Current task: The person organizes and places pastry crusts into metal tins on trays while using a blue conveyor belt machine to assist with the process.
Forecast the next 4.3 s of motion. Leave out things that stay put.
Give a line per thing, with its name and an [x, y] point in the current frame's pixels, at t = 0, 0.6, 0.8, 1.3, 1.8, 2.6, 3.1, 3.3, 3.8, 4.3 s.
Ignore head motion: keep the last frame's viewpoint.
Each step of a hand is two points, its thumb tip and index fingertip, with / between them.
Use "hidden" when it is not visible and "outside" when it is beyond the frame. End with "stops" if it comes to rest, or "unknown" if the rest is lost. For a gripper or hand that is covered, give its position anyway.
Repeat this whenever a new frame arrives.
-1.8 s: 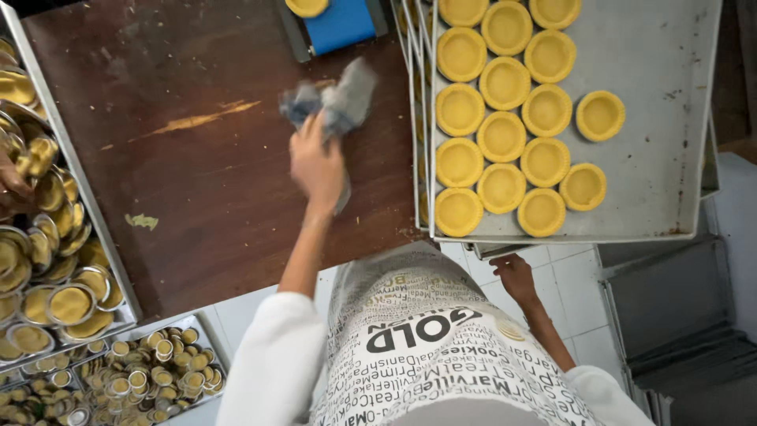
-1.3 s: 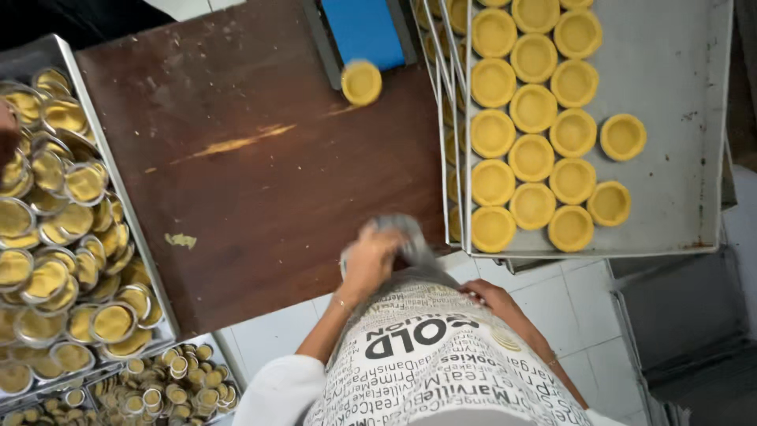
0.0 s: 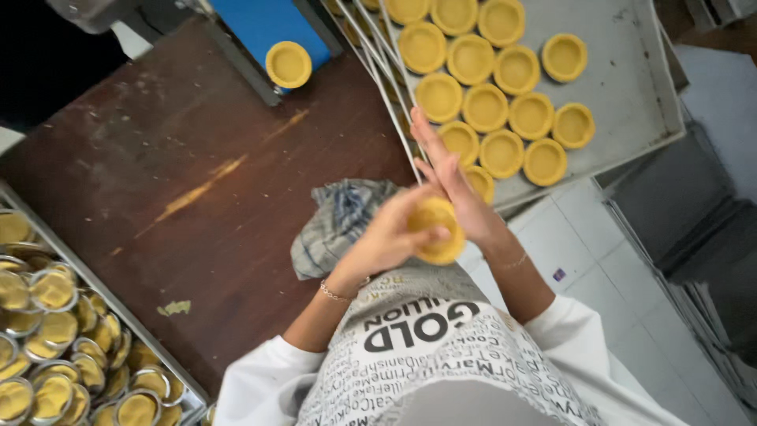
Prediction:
yellow pastry crust in tin: [564, 57] [564, 57] [560, 62] [561, 73] [563, 86] stops
yellow pastry crust in tin: [434, 230] [615, 128] [624, 14] [550, 31] [545, 40] stops
yellow pastry crust in tin: [289, 64] [289, 64] [289, 64] [289, 64] [338, 112] [364, 121] [378, 200] [413, 255] [470, 207] [593, 167]
left hand: [447, 218]/[440, 182] [578, 103]/[580, 72] [567, 115]/[595, 68] [346, 132]/[331, 127] [318, 125]/[310, 122] [369, 136]/[339, 124] [368, 193]/[370, 178] [428, 251]/[421, 213] [495, 219]/[479, 184] [590, 164]/[576, 126]
right hand: [454, 161]/[414, 114] [613, 85]/[580, 89] outside [537, 73]/[534, 35] [465, 187]/[458, 168] [422, 239]/[409, 228] [389, 257]/[382, 227] [414, 269]/[403, 182] [489, 216]/[470, 159] [587, 125]/[540, 101]

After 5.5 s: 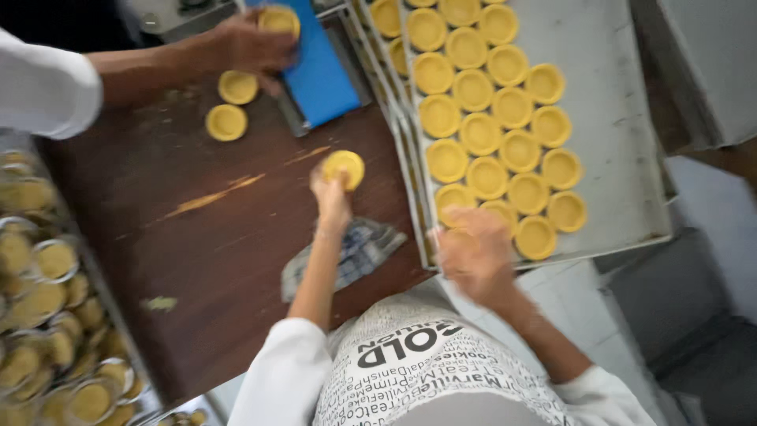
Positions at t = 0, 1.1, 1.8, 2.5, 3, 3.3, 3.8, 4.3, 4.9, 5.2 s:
gray plaid cloth: [345, 256] [345, 256] [345, 256] [340, 252] [336, 256] [332, 257] stops
yellow pastry crust in tin: [343, 170] [530, 222] [538, 25] [534, 35] stops
yellow pastry crust in tin: hidden hidden hidden hidden [247, 14] [247, 14] [247, 14] [347, 133] [321, 310] [352, 288]
left hand: [348, 164]/[321, 164] [529, 235]/[523, 213] [385, 211]/[371, 201] [362, 266]/[359, 235] [358, 262]/[346, 255] [347, 225]/[340, 209] [329, 100]/[328, 104] [363, 154]/[348, 142] [382, 281]/[377, 244] [388, 263]/[375, 235]
right hand: [438, 254]/[438, 235] [517, 230]/[506, 170] outside [421, 231]/[416, 202] [357, 252]/[354, 232] [359, 253]/[357, 232] [358, 248]/[356, 227] [359, 247]/[361, 228] [390, 210]/[336, 196] [392, 218]/[350, 208]

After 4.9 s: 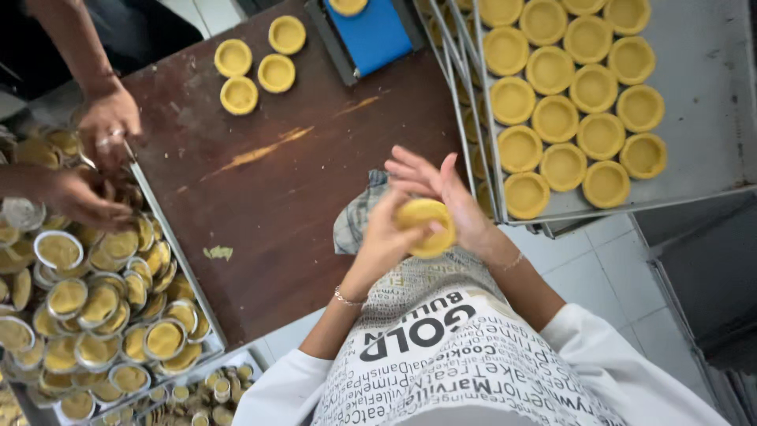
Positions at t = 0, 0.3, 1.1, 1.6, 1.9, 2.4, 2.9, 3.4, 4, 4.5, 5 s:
yellow pastry crust in tin: [426, 227] [445, 215] [594, 209] [734, 150] [707, 158] [686, 174] stops
yellow pastry crust in tin: [348, 2] [348, 2] [348, 2] [348, 2] [348, 2] [444, 140] [501, 210] [662, 169] outside [699, 118] [682, 125]
yellow pastry crust in tin: hidden hidden [415, 81] [415, 81] [415, 81] [415, 81] [415, 81] [415, 81] [415, 81] [415, 81] [405, 133]
left hand: [444, 233]/[440, 195] [451, 215]/[437, 186] [544, 232]/[537, 193] [404, 133]/[390, 133] [347, 121]/[340, 137] [406, 163]/[403, 156] [475, 227]/[458, 196] [544, 213]/[531, 185] [582, 136]/[571, 108] [372, 135]/[358, 145] [390, 147]/[381, 142]
right hand: [459, 155]/[396, 145] [459, 165]/[410, 159] [539, 174]/[496, 170] [707, 146]/[692, 145] [670, 195]/[690, 167] [537, 228]/[538, 206] [513, 186]/[437, 155] [590, 182]/[531, 152] [741, 90]/[715, 88] [642, 164]/[660, 133] [571, 199]/[584, 180]

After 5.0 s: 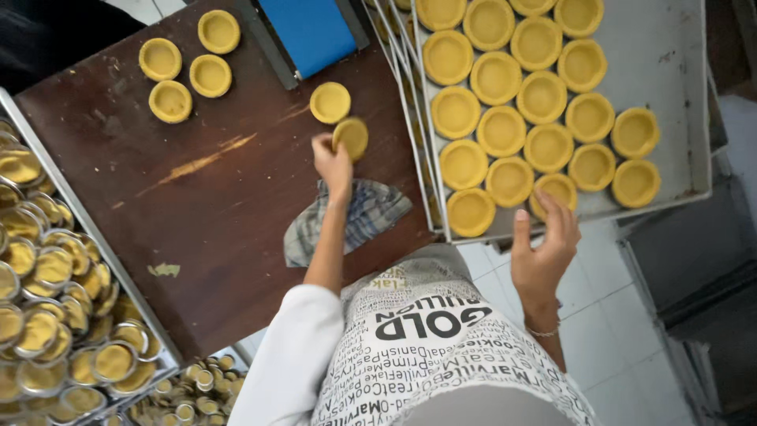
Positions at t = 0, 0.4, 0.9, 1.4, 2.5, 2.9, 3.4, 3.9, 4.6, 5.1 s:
yellow pastry crust in tin: [349, 138] [425, 252] [540, 224] [669, 148] [622, 81] stops
yellow pastry crust in tin: [330, 103] [330, 103] [330, 103] [330, 103] [360, 158] [394, 209] [488, 212] [631, 24] [616, 29] [616, 29]
yellow pastry crust in tin: hidden hidden hidden hidden [291, 18] [291, 18] [291, 18] [291, 18] [342, 104] [331, 228]
left hand: [345, 144]/[335, 139] [449, 248]/[447, 210] [515, 226]/[506, 189] [603, 146]/[586, 112] [363, 155]/[357, 142] [424, 216]/[406, 171] [491, 218]/[490, 184] [429, 119]/[414, 104] [337, 121]/[320, 111] [376, 208]/[344, 179]
right hand: [517, 212]/[532, 192] [429, 245]/[432, 177] [552, 203]/[490, 165] [651, 105]/[605, 104] [417, 225]/[416, 204] [432, 176]/[395, 143] [490, 190]/[468, 152] outside [551, 149]/[555, 119] [369, 197]/[377, 167]

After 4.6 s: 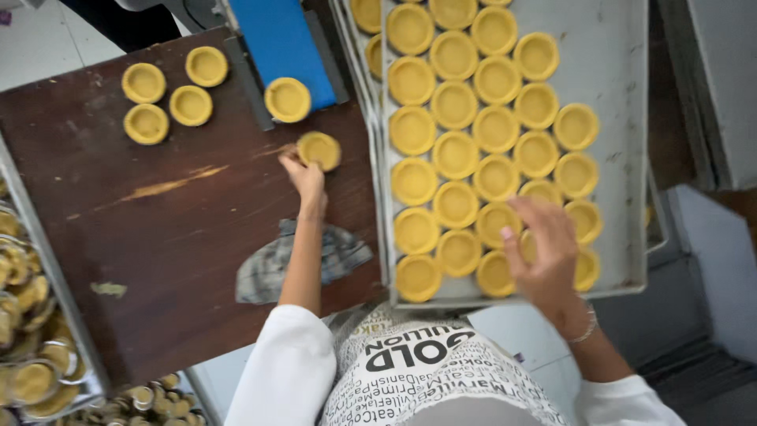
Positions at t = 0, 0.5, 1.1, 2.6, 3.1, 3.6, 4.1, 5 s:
yellow pastry crust in tin: [318, 150] [260, 296] [295, 300] [576, 76] stops
yellow pastry crust in tin: [287, 99] [287, 99] [287, 99] [287, 99] [309, 149] [326, 275] [372, 291] outside
left hand: [318, 158]/[303, 148] [331, 259]/[304, 226] [338, 270]/[318, 234] [317, 191]/[300, 182] [319, 154]/[296, 156] [353, 267]/[349, 238] [401, 292]/[396, 255] [329, 189]/[315, 180]
right hand: [499, 230]/[504, 202] [320, 252]/[332, 225] [353, 272]/[351, 250] [586, 60]/[583, 44] [564, 183]/[574, 138] [307, 322]/[318, 256] [392, 292]/[381, 211] outside

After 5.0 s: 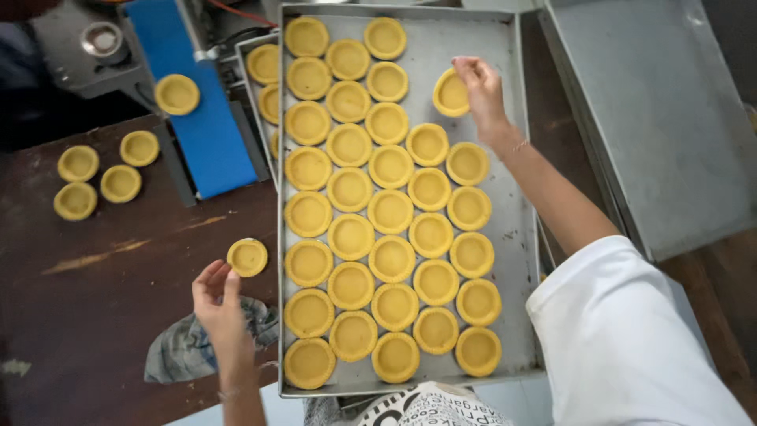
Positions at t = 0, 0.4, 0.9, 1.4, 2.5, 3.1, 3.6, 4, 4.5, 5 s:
yellow pastry crust in tin: [452, 92] [425, 93] [419, 104] stops
yellow pastry crust in tin: [247, 257] [250, 253] [244, 293] [247, 381] [417, 57] stops
yellow pastry crust in tin: [176, 95] [176, 95] [176, 95] [176, 95] [176, 95] [210, 260] outside outside [426, 255] [451, 121]
left hand: [233, 274]/[221, 265] [246, 248]/[215, 257] [240, 288]/[246, 285] [265, 386]/[266, 343] [209, 244]/[207, 253] [253, 251]/[245, 231] [234, 399]/[236, 353] [300, 372]/[300, 337] [361, 292]/[337, 251] [227, 288]/[217, 282]
right hand: [459, 63]/[451, 68] [402, 133]/[407, 105] [195, 399]/[176, 374] [224, 358]/[227, 294] [447, 14]/[444, 24] [305, 317]/[301, 312] [180, 407]/[230, 315] [240, 387]/[275, 307] [428, 224]/[409, 213] [446, 132]/[449, 108]

